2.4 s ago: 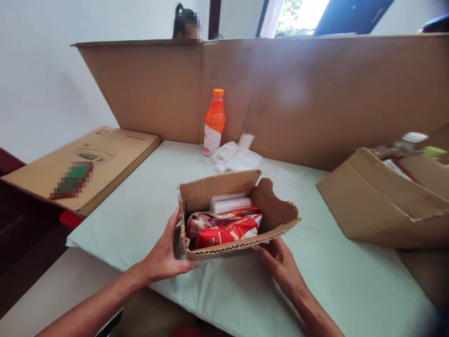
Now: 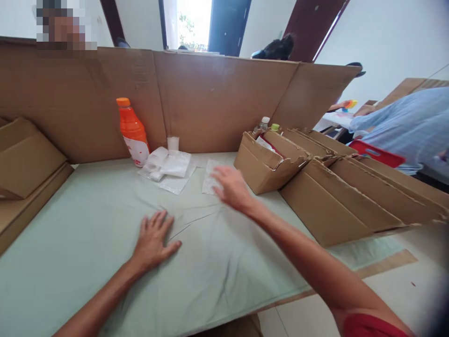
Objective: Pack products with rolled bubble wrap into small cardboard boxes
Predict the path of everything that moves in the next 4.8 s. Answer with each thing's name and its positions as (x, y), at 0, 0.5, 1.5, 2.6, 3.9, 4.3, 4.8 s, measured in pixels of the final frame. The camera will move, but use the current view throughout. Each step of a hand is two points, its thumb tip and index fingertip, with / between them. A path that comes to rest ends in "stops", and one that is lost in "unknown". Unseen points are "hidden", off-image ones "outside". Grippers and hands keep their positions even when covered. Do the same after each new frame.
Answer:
small cardboard box with white and blue snack bags: (268, 164) (263, 165) (223, 231) (134, 201) (145, 196) stops
bubble wrap sheet: (174, 184) (174, 184) hidden hidden hidden (204, 196) (201, 194)
left hand: (177, 242)/(174, 220) (249, 319)/(252, 285) (177, 264)/(170, 235) (130, 229)/(122, 219) stops
right hand: (213, 189)/(208, 180) (270, 161)/(273, 155) (254, 225)/(236, 223) (192, 189)/(189, 188) unknown

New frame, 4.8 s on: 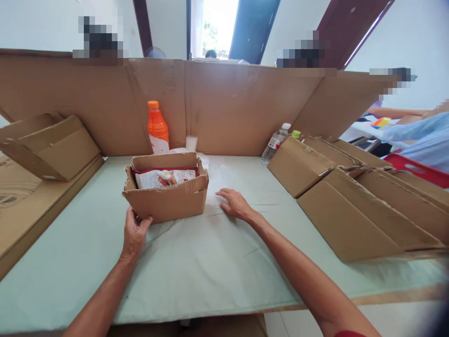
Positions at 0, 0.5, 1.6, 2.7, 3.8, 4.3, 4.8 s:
small cardboard box with white and blue snack bags: (167, 189) (167, 188) (167, 188) (167, 188) (169, 183) (166, 182) (177, 184)
bubble wrap sheet: (216, 195) (224, 206) (222, 241) (215, 250) (161, 166) (153, 184) (152, 200)
left hand: (153, 216)/(143, 207) (171, 253)/(167, 227) (212, 261)/(218, 246) (200, 263)/(193, 237) (144, 215)/(152, 194) (133, 208)/(117, 183) (155, 207)/(148, 193)
right hand: (222, 202)/(216, 197) (238, 219)/(232, 218) (234, 261)/(225, 257) (226, 258)/(219, 251) (183, 168)/(181, 170) (186, 167)/(183, 164) (204, 198)/(205, 193)

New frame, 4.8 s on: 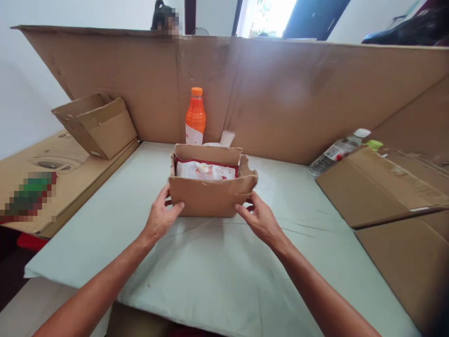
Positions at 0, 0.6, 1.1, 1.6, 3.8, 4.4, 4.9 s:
small cardboard box with white and blue snack bags: (209, 184) (183, 204) (85, 179) (48, 159) (46, 157) (79, 161) (79, 161)
bubble wrap sheet: (185, 199) (179, 213) hidden hidden hidden hidden hidden
left hand: (184, 205)/(178, 187) (158, 260)/(125, 217) (83, 223)/(36, 203) (62, 187)/(16, 173) (64, 191)/(13, 177) (186, 228)/(187, 215) (238, 265)/(239, 243)
right hand: (238, 207)/(239, 200) (210, 217)/(214, 200) (142, 189)/(146, 165) (144, 209)/(136, 202) (142, 211)/(134, 206) (211, 240)/(206, 233) outside

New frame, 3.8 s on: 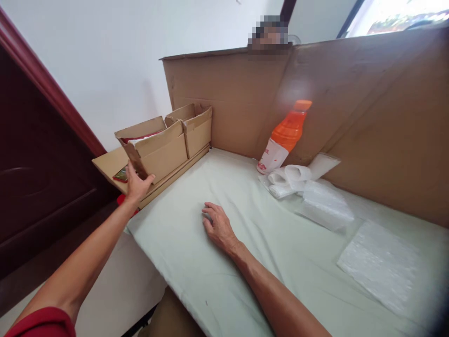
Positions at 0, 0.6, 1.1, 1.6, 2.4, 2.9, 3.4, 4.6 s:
small cardboard box with white and blue snack bags: (154, 152) (174, 160) stops
small cardboard box with two red snack bags: hidden hidden hidden hidden (310, 292) (289, 215) (287, 213) (303, 228)
bubble wrap sheet: (380, 264) (380, 264) (380, 264) (380, 264) (380, 264) (380, 264) (379, 268) outside
left hand: (157, 180)/(136, 162) (251, 261)/(252, 244) outside/(333, 328) outside (245, 303)/(237, 278) (263, 238)/(250, 218) (256, 235)/(246, 215) outside
right hand: (207, 219)/(200, 212) (286, 297)/(278, 282) unknown

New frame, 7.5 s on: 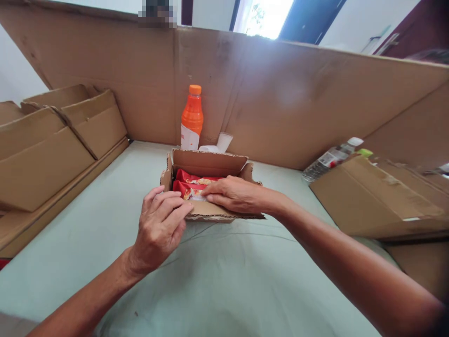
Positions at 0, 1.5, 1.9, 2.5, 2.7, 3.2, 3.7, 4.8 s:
small cardboard box with two red snack bags: (208, 187) (145, 181) (127, 139) (122, 138) stops
small cardboard box with white and purple tissue packs: (372, 201) (372, 201) (372, 201) (372, 201) (372, 201) (372, 201) (376, 206) (277, 261)
left hand: (180, 212)/(193, 206) (139, 232)/(115, 207) (136, 174)/(116, 160) (135, 172)/(125, 162) (150, 190)/(148, 182) (239, 268)/(240, 242) outside (222, 281)/(218, 249)

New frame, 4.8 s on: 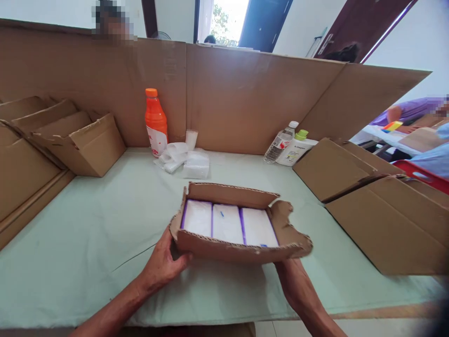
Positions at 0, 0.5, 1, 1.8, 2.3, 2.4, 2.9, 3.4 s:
small cardboard box with white and purple tissue packs: (235, 227) (178, 185) (182, 186) (176, 184) stops
bubble wrap sheet: (197, 164) hidden hidden (235, 195) (222, 232) (220, 239) (220, 240) (212, 249)
left hand: (187, 250)/(185, 227) (158, 204)/(150, 195) (158, 206)/(151, 198) (159, 208)/(152, 198) (175, 250)/(172, 220) (196, 269)/(198, 230) (205, 253)/(208, 230) (203, 271)/(215, 255)

